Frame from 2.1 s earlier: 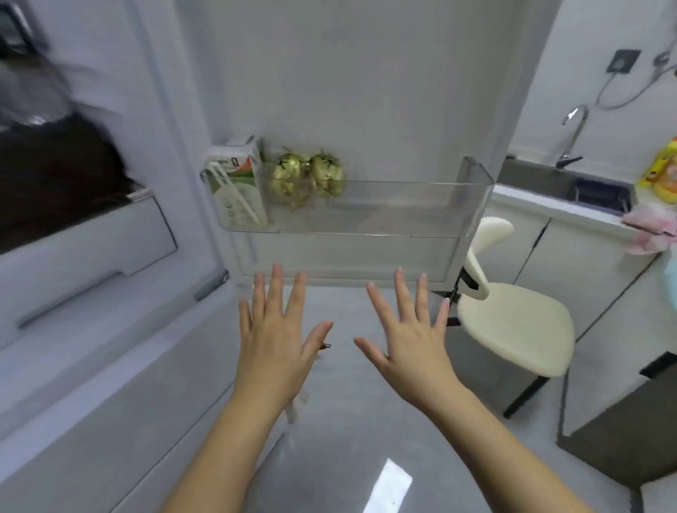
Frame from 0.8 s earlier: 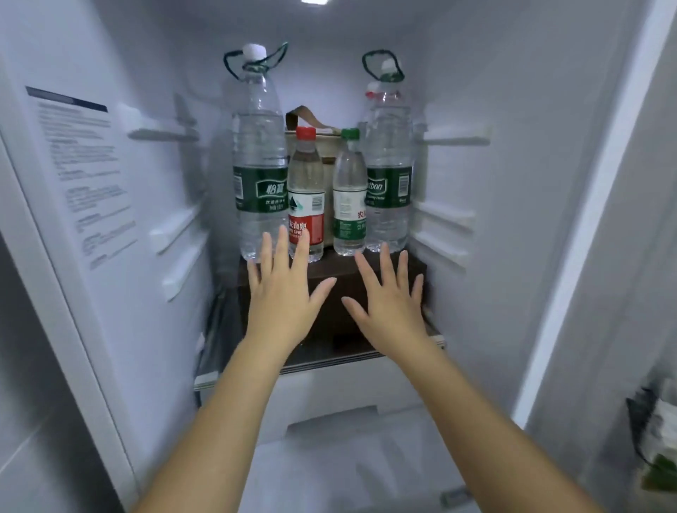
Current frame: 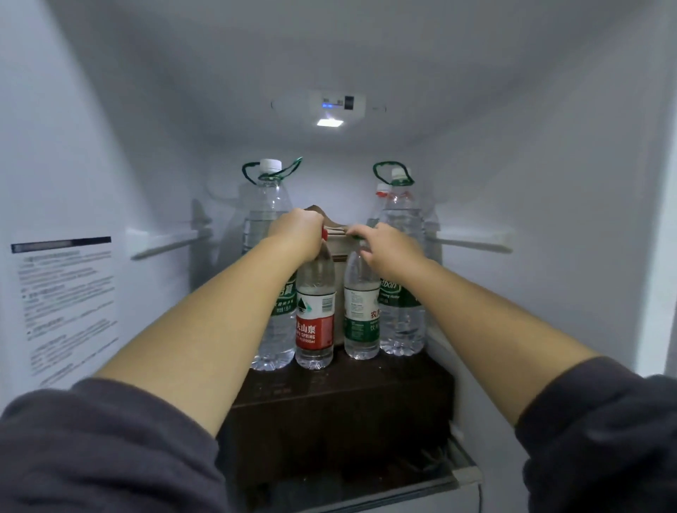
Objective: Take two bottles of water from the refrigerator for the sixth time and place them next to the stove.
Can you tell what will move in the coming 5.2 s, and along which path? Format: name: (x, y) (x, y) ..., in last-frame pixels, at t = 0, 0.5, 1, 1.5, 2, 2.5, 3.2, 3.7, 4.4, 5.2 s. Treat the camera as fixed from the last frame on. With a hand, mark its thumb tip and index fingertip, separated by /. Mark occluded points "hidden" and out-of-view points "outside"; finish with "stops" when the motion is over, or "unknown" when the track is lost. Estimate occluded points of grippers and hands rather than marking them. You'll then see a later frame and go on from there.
small water bottle with red cap and red label: (315, 301) (318, 303) (324, 351) outside outside outside outside outside outside hidden
small water bottle with green cap and green label: (362, 296) (366, 302) (382, 357) outside outside outside outside outside outside hidden
left hand: (319, 238)/(316, 229) (322, 240)/(320, 231) (333, 245)/(327, 229) (341, 467)/(335, 424) outside/(335, 467) outside outside outside outside unknown
right hand: (358, 248)/(348, 230) (374, 247)/(356, 245) (400, 266)/(370, 271) (394, 478)/(374, 454) outside outside/(410, 505) outside outside outside unknown

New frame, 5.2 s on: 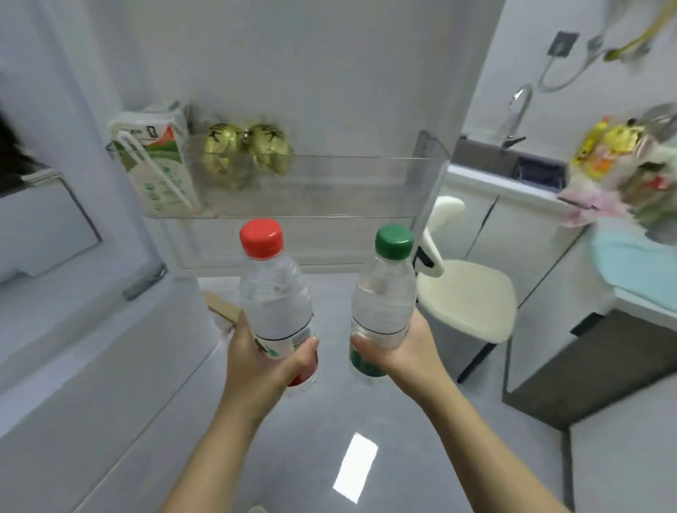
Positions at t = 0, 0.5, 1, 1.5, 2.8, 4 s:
small water bottle with red cap and red label: (278, 307) (539, 297) outside outside hidden hidden
small water bottle with green cap and green label: (382, 303) (656, 347) outside hidden hidden hidden
left hand: (316, 344)/(287, 304) (558, 352)/(544, 305) outside outside unknown
right hand: (354, 340)/(370, 320) (592, 361)/(632, 340) outside outside unknown

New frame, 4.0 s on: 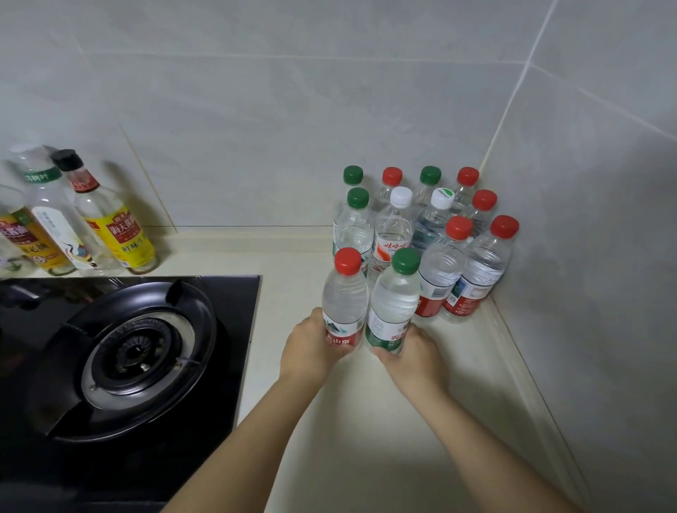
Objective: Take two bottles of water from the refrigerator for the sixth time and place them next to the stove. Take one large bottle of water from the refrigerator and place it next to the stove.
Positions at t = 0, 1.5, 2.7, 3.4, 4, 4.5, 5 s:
small water bottle with red cap and red label: (345, 301) (356, 270) stops
small water bottle with green cap and green label: (394, 303) (395, 271) stops
left hand: (356, 335)/(330, 319) (357, 313)/(342, 301) (342, 230)/(374, 242) (354, 318)/(348, 289) (332, 355)/(306, 298) outside/(105, 483) unknown
right hand: (373, 344)/(395, 335) (408, 309)/(421, 317) (428, 323)/(444, 329) (422, 330)/(414, 309) (401, 363)/(398, 320) (291, 512)/(295, 412) outside

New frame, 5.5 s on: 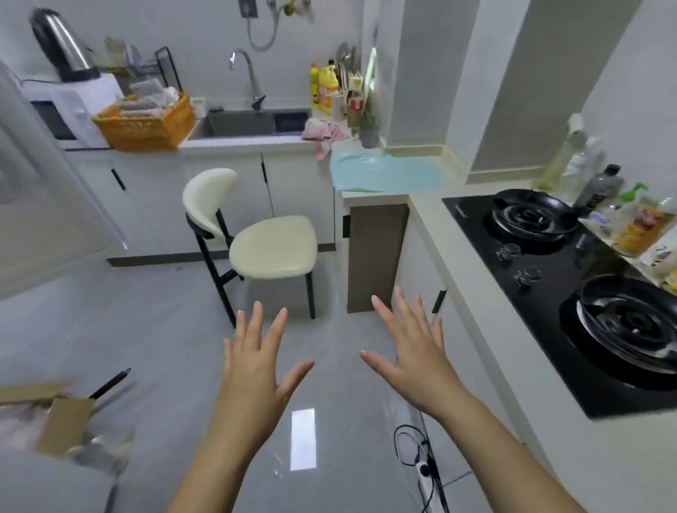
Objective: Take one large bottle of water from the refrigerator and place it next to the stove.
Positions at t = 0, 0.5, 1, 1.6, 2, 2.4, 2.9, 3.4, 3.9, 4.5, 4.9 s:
left hand: (309, 360)/(280, 305) outside outside unknown
right hand: (361, 348)/(374, 293) (86, 376)/(87, 309) outside outside unknown

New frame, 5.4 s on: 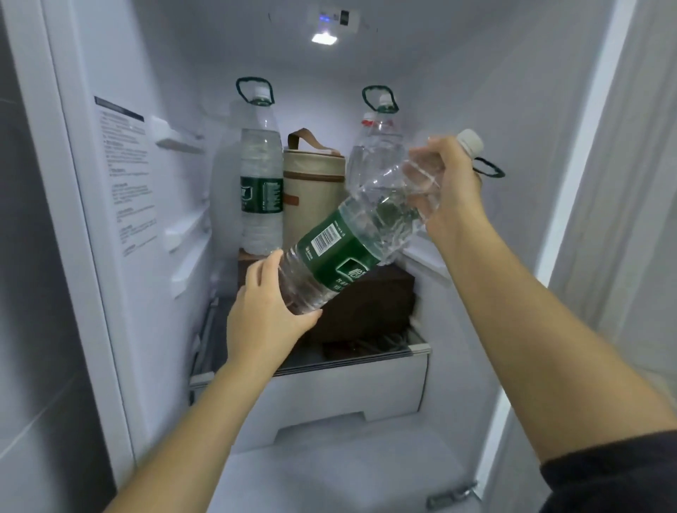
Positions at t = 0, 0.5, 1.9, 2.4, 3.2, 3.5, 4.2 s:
large water bottle with white cap, green handle and green label: (365, 231) (347, 391) (389, 431) outside hidden hidden hidden
left hand: (321, 309)/(284, 252) (316, 479)/(279, 415) (320, 506)/(299, 421) outside unknown
right hand: (418, 147)/(418, 152) (379, 315)/(377, 319) (444, 381)/(438, 377) outside unknown

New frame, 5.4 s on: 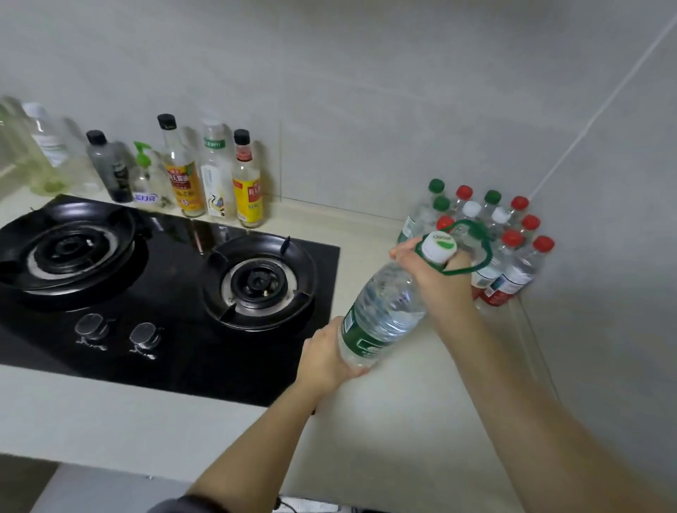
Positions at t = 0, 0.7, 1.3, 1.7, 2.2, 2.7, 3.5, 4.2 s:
large water bottle with white cap, green handle and green label: (386, 307) (390, 248) (395, 204) (398, 196) stops
left hand: (376, 364)/(354, 326) (392, 302)/(365, 282) (391, 258)/(372, 242) (393, 248)/(372, 232) (400, 250)/(372, 232) (398, 248)/(377, 228) (365, 246)/(350, 196) (241, 373)/(178, 312)
right hand: (395, 253)/(400, 252) (391, 201)/(397, 206) (395, 157)/(396, 162) (398, 151)/(398, 156) (399, 150)/(399, 156) (397, 150)/(404, 160) (420, 199)/(431, 171) (287, 323)/(278, 255)

